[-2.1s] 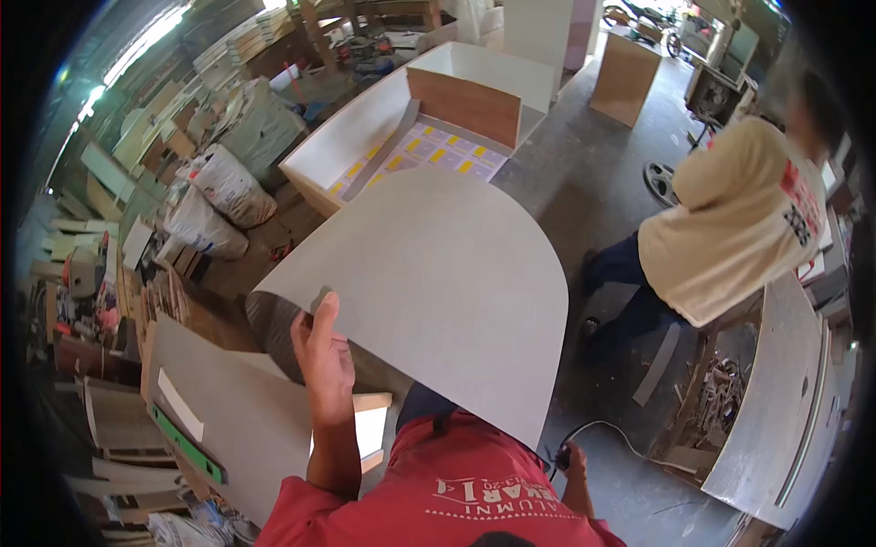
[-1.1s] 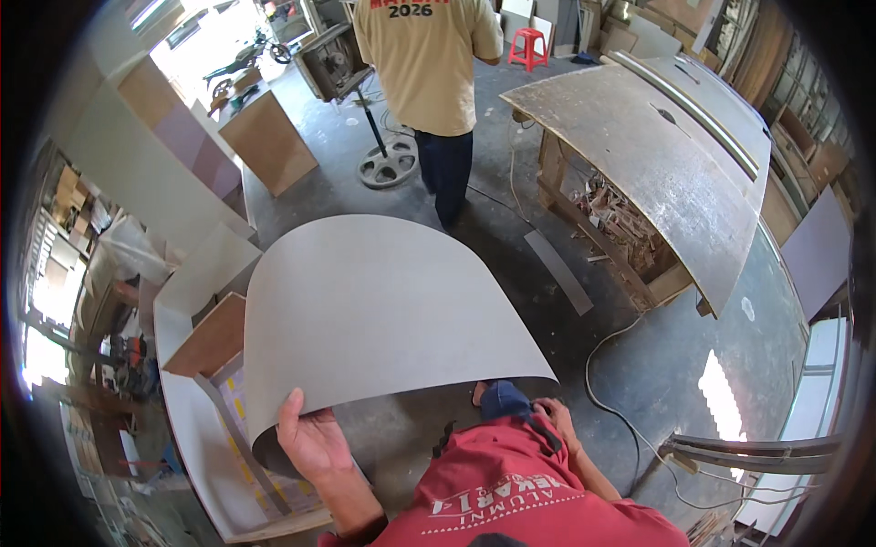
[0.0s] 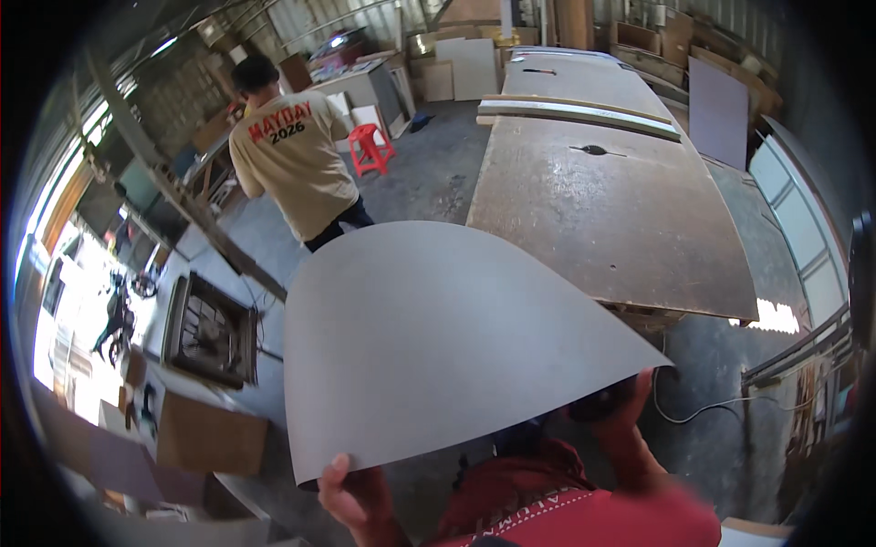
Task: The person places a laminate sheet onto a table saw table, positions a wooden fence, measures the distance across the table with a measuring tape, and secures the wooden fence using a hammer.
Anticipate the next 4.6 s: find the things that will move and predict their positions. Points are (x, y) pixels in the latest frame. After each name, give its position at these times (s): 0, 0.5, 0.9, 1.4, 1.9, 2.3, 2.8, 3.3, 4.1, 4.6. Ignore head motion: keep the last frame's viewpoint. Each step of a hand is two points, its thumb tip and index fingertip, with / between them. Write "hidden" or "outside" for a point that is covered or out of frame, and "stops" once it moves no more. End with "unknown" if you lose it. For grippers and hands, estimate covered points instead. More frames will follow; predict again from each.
gray laminate sheet: (431, 335) (521, 187) (524, 177) (535, 191) (562, 169) (557, 207) (578, 204) stops
black tape measure with yellow blade: (597, 405) (496, 217) (503, 232) (511, 250) (638, 249) (532, 241) (537, 224) stops
long T-shaped wooden fence: (582, 114) (582, 114) (582, 114) (582, 114) (582, 114) (582, 114) (582, 114) (582, 114) (582, 114) (565, 128)
left hand: (335, 461)/(326, 422) (325, 221)/(344, 212) (350, 162)/(367, 162) (396, 139)/(401, 139) (409, 171)/(413, 172) (422, 214)/(423, 215) (405, 241)/(410, 241) (357, 230)/(359, 232) (464, 107)/(466, 111) (499, 116)/(501, 122)
right hand: (647, 368)/(587, 354) (525, 230)/(514, 213) (511, 198)/(512, 187) (546, 244)/(566, 232) (667, 248)/(664, 253) (537, 243)/(539, 246) (538, 232)/(555, 225) (497, 153)/(503, 153) (496, 141)/(499, 153) (496, 146)/(496, 156)

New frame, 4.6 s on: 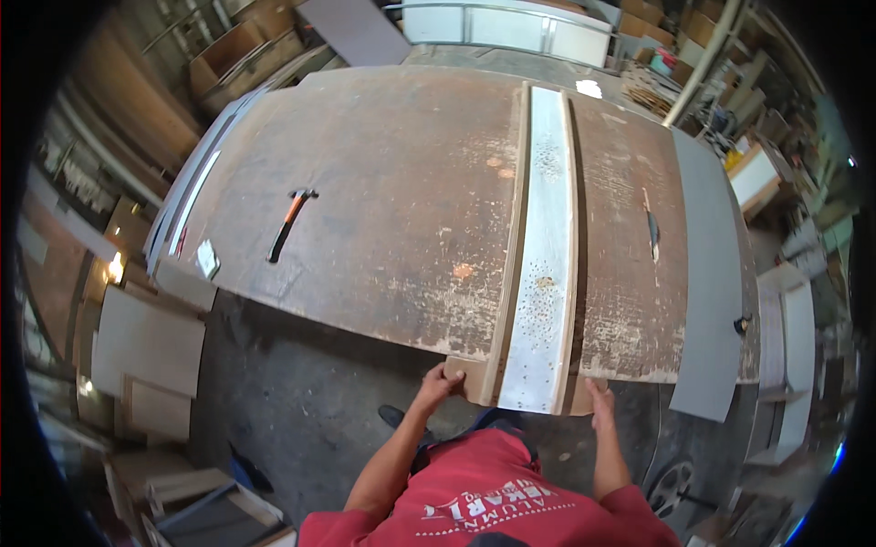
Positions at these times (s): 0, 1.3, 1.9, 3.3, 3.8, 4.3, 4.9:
long T-shaped wooden fence: (545, 246) (321, 199) (260, 193) (289, 182) (308, 166) (309, 157) (305, 178)
orange and black claw hammer: (290, 222) (298, 214) (166, 241) (284, 279) (362, 154) (386, 104) (368, 241)
left hand: (461, 371)/(459, 368) (291, 248)/(284, 237) (178, 287)/(179, 285) (265, 346)/(256, 330) (295, 355)/(263, 342) (294, 359)/(257, 344) (248, 327)/(249, 341)
right hand: (589, 382)/(590, 382) (309, 331)/(341, 322) (200, 307)/(221, 290) (297, 287)/(306, 284) (364, 166)/(368, 157) (383, 117)/(389, 113) (354, 242)/(360, 243)

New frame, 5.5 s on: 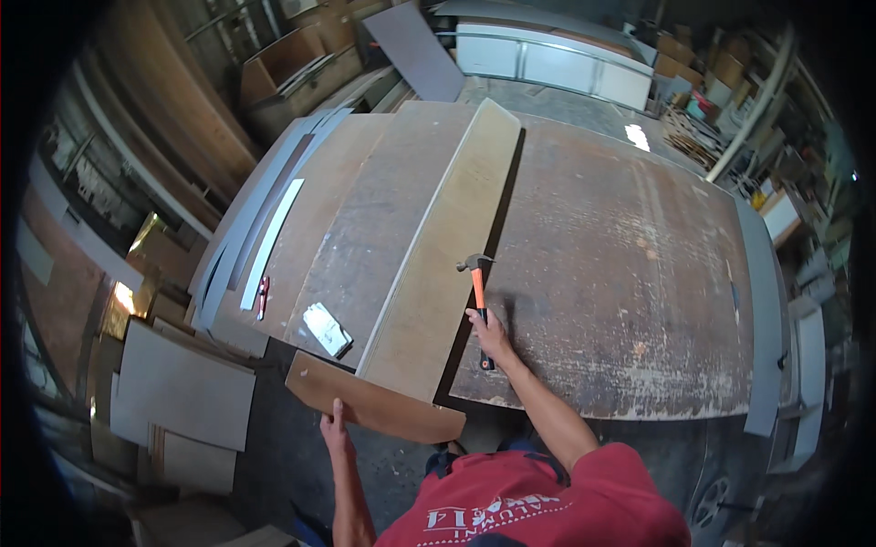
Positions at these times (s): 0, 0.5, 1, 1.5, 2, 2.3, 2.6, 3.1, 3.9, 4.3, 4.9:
black tape measure with yellow blade: (782, 362) (782, 362) (782, 362) (782, 362) (782, 362) (782, 362) (782, 362) (782, 362) (782, 362) (782, 365) (756, 378)
long T-shaped wooden fence: (445, 246) (514, 293) (507, 289) (493, 254) (531, 234) stops
orange and black claw hammer: (479, 301) (586, 394) (596, 420) (411, 322) (380, 288) stops
left hand: (341, 402)/(345, 400) (488, 474)/(494, 441) (388, 395)/(383, 388) (392, 396)/(396, 398) (397, 420)/(395, 430) (479, 427)/(469, 427) (579, 450)/(582, 438) (668, 468)/(662, 464) (716, 378)/(714, 368) (749, 388)/(747, 378) (750, 374)/(746, 374)
right hand: (473, 314)/(473, 315) (581, 418)/(581, 409) (585, 439)/(586, 437) (420, 349)/(426, 338) (525, 394)/(528, 386) (587, 490)/(587, 488) (580, 497)/(580, 495) (648, 488)/(648, 485) (749, 438)/(752, 444) (776, 374)/(780, 361) (750, 382)/(748, 377)

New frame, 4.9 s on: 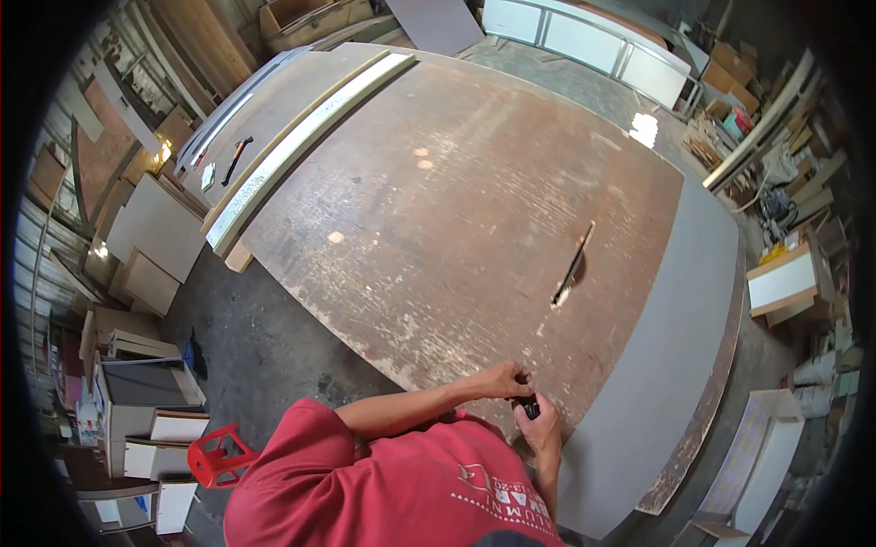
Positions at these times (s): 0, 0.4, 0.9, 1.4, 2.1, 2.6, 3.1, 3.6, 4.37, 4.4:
black tape measure with yellow blade: (530, 406) (582, 429) (609, 344) (623, 329) (617, 331) (620, 355) (460, 309) (437, 292) (509, 480) (508, 483)
long T-shaped wooden fence: (301, 137) (301, 137) (301, 137) (301, 137) (301, 137) (301, 137) (295, 158) (293, 161) (291, 147) (293, 147)
left hand: (528, 394)/(526, 392) (310, 185)/(311, 179) (379, 201)/(381, 200) (373, 188)/(365, 183) (384, 200)/(379, 188) (336, 250)/(324, 235) (224, 262)/(226, 266) (225, 248)/(232, 250) (220, 236)/(215, 245) (221, 231)/(213, 238)
right hand: (517, 405)/(529, 400) (603, 446)/(614, 434) (603, 352)/(609, 340) (618, 340)/(621, 329) (614, 330)/(617, 320) (616, 356)/(619, 349) (524, 444)/(525, 442) (466, 423)/(468, 421) (510, 478)/(510, 470) (514, 476)/(516, 468)

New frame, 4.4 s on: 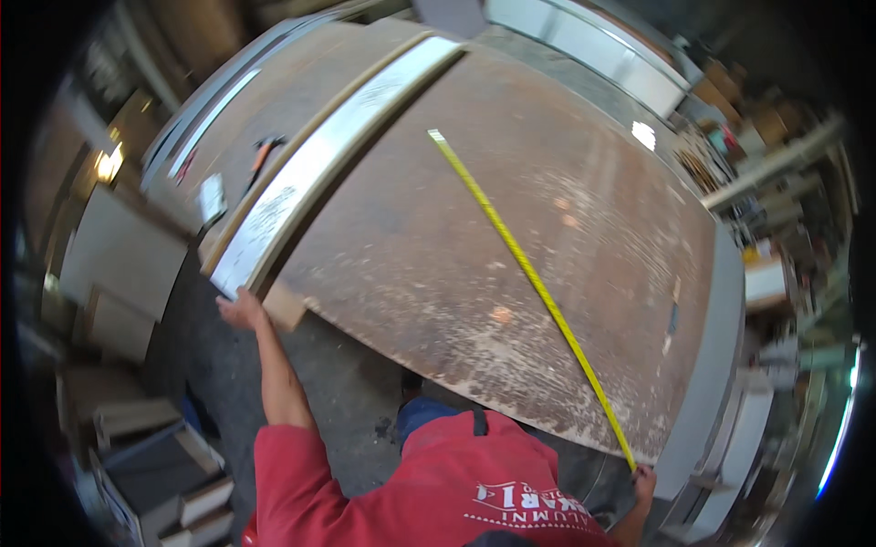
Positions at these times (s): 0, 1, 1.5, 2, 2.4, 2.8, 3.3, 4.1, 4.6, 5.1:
black tape measure with yellow blade: (638, 476) (671, 343) (683, 347) stops
long T-shaped wooden fence: (324, 153) (388, 134) stops
left hand: (239, 289)/(226, 299) (529, 272)/(516, 247) (549, 268)/(532, 245) (554, 266)/(534, 244) (558, 261)/(539, 239) (561, 262)/(541, 241) (556, 261)/(538, 241) stops
right hand: (637, 470)/(636, 464) (674, 355)/(674, 348) (675, 350)/(677, 343) stops

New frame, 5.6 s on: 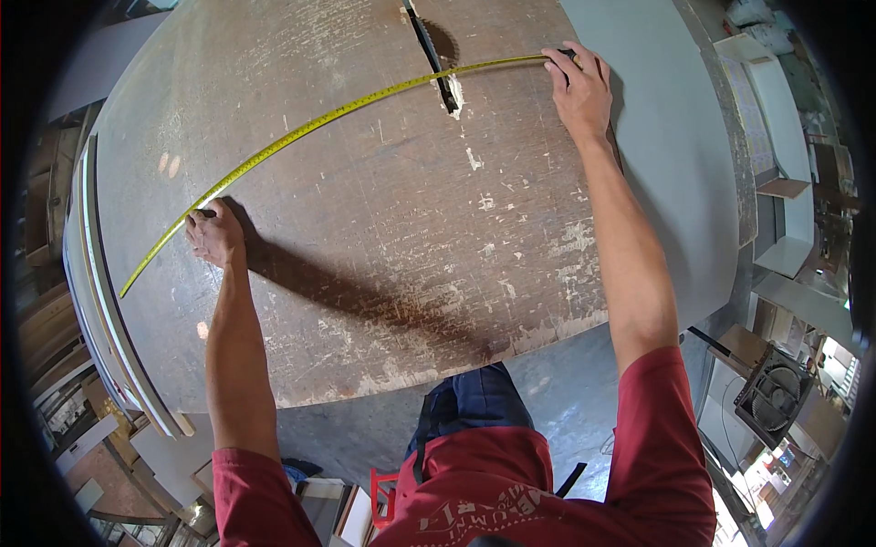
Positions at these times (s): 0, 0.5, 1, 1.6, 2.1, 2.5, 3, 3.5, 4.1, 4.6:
black tape measure with yellow blade: (564, 56) (567, 54) (568, 59) (366, 97) (356, 102) (563, 63) (563, 58) (563, 59) (546, 59) (450, 80)
right hand: (551, 66)/(547, 52) (552, 63)/(548, 49) (558, 64)/(554, 49) (555, 65)/(554, 51) (556, 66)/(555, 55) (556, 66)/(554, 55) (556, 66)/(555, 56) (555, 67)/(553, 54) (546, 72)/(544, 50) (457, 90)/(456, 61)

